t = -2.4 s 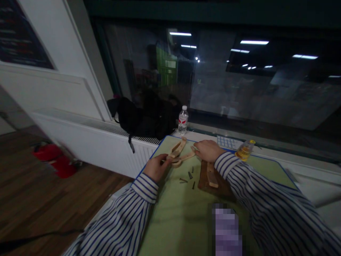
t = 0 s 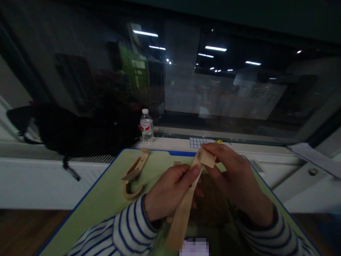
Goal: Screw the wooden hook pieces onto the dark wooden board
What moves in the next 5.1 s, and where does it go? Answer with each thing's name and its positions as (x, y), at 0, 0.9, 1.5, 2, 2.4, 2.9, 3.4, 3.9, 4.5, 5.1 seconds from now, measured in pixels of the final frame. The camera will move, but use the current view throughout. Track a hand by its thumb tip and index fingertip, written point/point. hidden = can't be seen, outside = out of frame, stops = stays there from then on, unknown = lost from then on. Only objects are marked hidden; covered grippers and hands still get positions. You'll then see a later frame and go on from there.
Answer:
light wooden hook piece: (189, 192) (201, 190) (205, 190) (198, 195) (191, 193) (192, 193) (187, 195) (186, 194) (187, 194) (190, 193)
dark wooden board: (205, 199) (205, 199) (205, 199) (205, 199) (205, 199) (205, 199) (205, 199) (205, 199) (205, 199) (197, 200)
left hand: (200, 168)/(201, 179) (183, 169)/(177, 158) (181, 169)/(180, 158) (179, 172)/(180, 164) (177, 172)/(180, 167) (177, 172)/(181, 168) (177, 173)/(181, 168) (177, 173)/(181, 167) (177, 174)/(181, 169) (164, 197)/(168, 176)
right hand: (206, 161)/(201, 148) (209, 156)/(205, 148) (207, 161)/(203, 159) (200, 167)/(194, 165) (194, 170)/(189, 167) (196, 169)/(189, 165) (195, 171)/(187, 168) (192, 171)/(188, 166) (193, 170)/(185, 163) (201, 184)/(199, 181)

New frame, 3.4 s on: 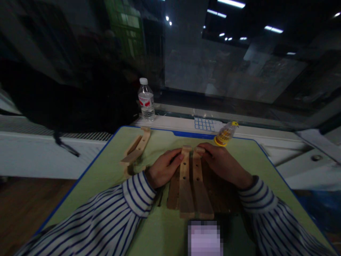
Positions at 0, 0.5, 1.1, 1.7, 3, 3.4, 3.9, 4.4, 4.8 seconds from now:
left hand: (184, 156)/(187, 150) (184, 156)/(187, 149) (184, 156)/(187, 151) (170, 182)/(174, 160) (171, 198)/(181, 169) (171, 178)/(178, 165) (185, 167)/(190, 162) (185, 169)/(190, 160) (184, 170)/(190, 159)
right hand: (203, 154)/(195, 151) (201, 155)/(196, 149) (202, 154)/(193, 146) (210, 169)/(207, 164) (215, 160)/(211, 150) (211, 162)/(208, 147) (202, 172)/(197, 159) (199, 174)/(196, 163) (197, 176)/(196, 163)

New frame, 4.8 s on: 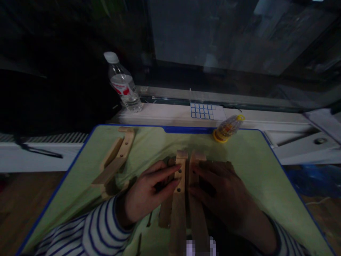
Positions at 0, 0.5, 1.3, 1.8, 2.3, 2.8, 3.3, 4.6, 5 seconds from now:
light wooden hook piece: (194, 196) (194, 196) (195, 196) (196, 198) (196, 219) stops
light wooden hook piece: (178, 195) (179, 195) (179, 195) (179, 193) (178, 202) stops
small dark screw: hidden hidden hidden hidden hidden outside (114, 248) hidden hidden
left hand: (176, 182)/(183, 168) (176, 182)/(184, 168) (177, 181)/(183, 167) (178, 180)/(183, 167) (162, 180)/(166, 164) (114, 242)/(121, 220) (114, 246)/(129, 228) unknown
right hand: (192, 189)/(191, 170) (192, 189)/(191, 170) (193, 188)/(191, 168) (193, 188)/(190, 168) (223, 193)/(215, 179) outside outside unknown

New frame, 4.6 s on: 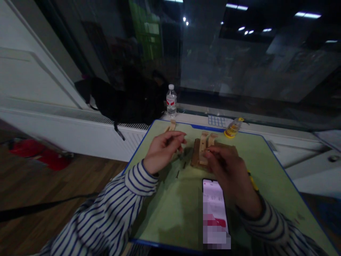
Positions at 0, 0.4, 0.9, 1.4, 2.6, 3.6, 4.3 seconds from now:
light wooden hook piece: (211, 142) (211, 142) (211, 142) (211, 149) stops
small dark screw: (184, 135) (203, 116) (201, 128) hidden hidden hidden hidden
left hand: (185, 137)/(186, 135) (203, 115)/(202, 115) (201, 131)/(200, 131) (203, 144)/(205, 147) (205, 145)/(206, 149) (206, 145)/(209, 147) (204, 142)/(205, 145)
right hand: (208, 156)/(204, 153) (232, 137)/(230, 134) (223, 139)/(220, 136) (217, 144)/(213, 142) (214, 147)/(210, 145) stops

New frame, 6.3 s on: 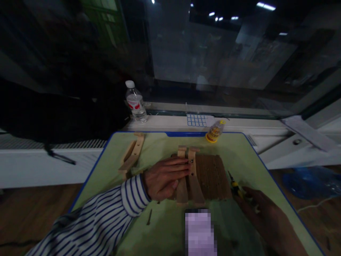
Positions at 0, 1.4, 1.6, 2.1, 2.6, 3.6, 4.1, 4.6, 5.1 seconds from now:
yellow and black screwdriver: (240, 193) (247, 165) (240, 145) (205, 146) (200, 148) stops
right hand: (241, 202)/(243, 191) (249, 175)/(250, 164) (233, 150)/(236, 142) (201, 150)/(206, 150) (196, 152)/(201, 153) (196, 154)/(200, 154) stops

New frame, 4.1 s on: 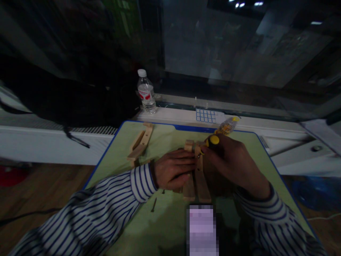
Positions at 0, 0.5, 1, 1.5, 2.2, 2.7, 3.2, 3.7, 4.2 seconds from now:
right hand: (205, 149)/(210, 151) (205, 149)/(209, 151) (205, 151)/(210, 152) (208, 154)/(206, 148) (212, 155)/(210, 149) (215, 155)/(210, 146) (214, 155)/(210, 146) (212, 153)/(212, 146) (210, 151)/(212, 144)

